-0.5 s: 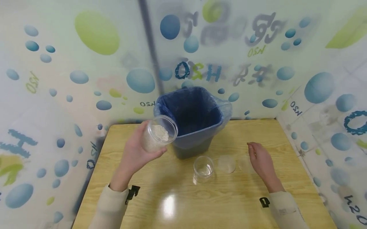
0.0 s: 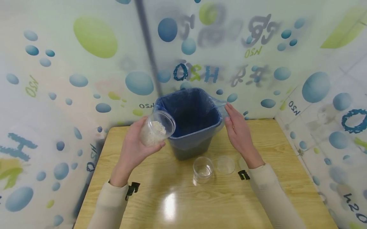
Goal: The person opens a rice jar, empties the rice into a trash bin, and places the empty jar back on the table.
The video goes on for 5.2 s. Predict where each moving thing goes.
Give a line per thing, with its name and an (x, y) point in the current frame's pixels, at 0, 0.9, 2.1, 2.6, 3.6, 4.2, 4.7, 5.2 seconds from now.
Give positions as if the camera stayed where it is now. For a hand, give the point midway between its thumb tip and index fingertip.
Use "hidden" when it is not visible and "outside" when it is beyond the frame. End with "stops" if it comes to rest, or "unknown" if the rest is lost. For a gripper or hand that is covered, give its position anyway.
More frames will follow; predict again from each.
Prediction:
clear plastic rice jar: (157, 128) (160, 118) (162, 116) (163, 116) (165, 115) stops
left hand: (153, 131) (152, 120) (156, 116) (157, 116) (159, 113) stops
right hand: (224, 112) (217, 114) stops

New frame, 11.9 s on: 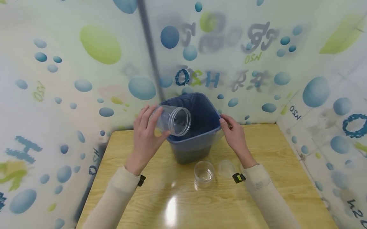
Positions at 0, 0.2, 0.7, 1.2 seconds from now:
clear plastic rice jar: (172, 120) (169, 122) (150, 139) hidden
left hand: (164, 120) (161, 123) (150, 136) unknown
right hand: (218, 117) (221, 117) (231, 119) unknown

